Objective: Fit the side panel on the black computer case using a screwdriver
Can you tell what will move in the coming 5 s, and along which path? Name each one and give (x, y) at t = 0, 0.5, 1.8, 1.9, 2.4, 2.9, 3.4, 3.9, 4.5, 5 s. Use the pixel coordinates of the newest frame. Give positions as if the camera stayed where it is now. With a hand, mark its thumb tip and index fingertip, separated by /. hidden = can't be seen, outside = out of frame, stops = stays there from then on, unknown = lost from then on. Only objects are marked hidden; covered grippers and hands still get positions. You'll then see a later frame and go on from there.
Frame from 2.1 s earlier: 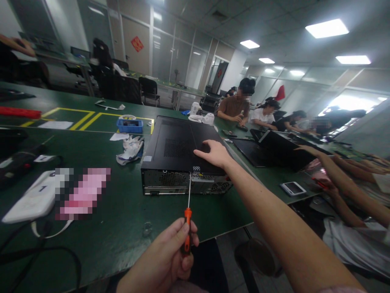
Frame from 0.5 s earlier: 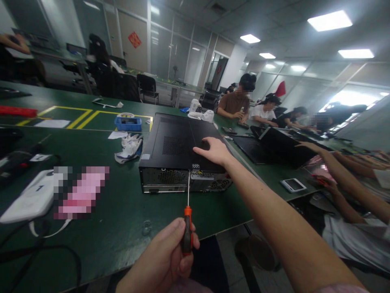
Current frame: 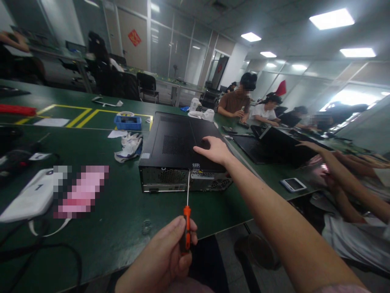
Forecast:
left hand: (186, 217)/(195, 227) (188, 215)/(196, 222) (183, 213)/(193, 218) (183, 213)/(191, 218) (183, 210)/(189, 217) (183, 209)/(189, 217) (183, 207)/(187, 215) (183, 207)/(189, 216) stops

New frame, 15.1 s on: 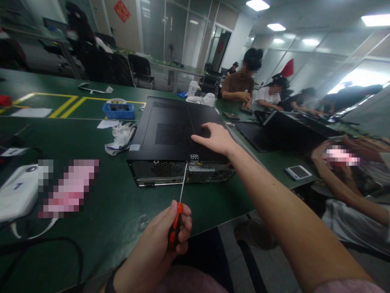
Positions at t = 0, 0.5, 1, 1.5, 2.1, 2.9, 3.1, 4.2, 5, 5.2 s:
left hand: (178, 201)/(190, 213) (179, 200)/(189, 213) (179, 201)/(189, 215) (180, 201)/(188, 214) (180, 201)/(190, 215) (182, 203)/(186, 222) (179, 202)/(188, 216) (178, 201)/(188, 213) (181, 201)/(187, 216) (179, 201)/(189, 211)

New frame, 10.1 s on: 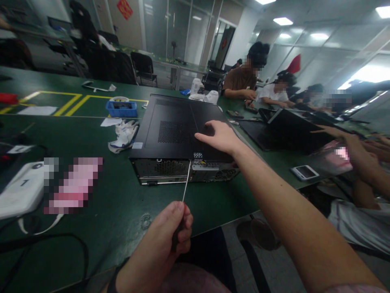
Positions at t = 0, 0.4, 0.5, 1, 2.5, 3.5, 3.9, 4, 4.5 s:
orange and black screwdriver: (183, 204) (183, 208) (183, 204) (183, 201) (191, 200) (187, 201) (181, 204) (181, 205) (184, 200)
left hand: (186, 202)/(189, 219) (183, 200)/(191, 213) (187, 202)/(188, 217) (185, 194)/(193, 212) (185, 191)/(201, 212) (184, 194)/(197, 212) (188, 198)/(189, 215) (188, 198)/(189, 215) (188, 195)/(190, 212)

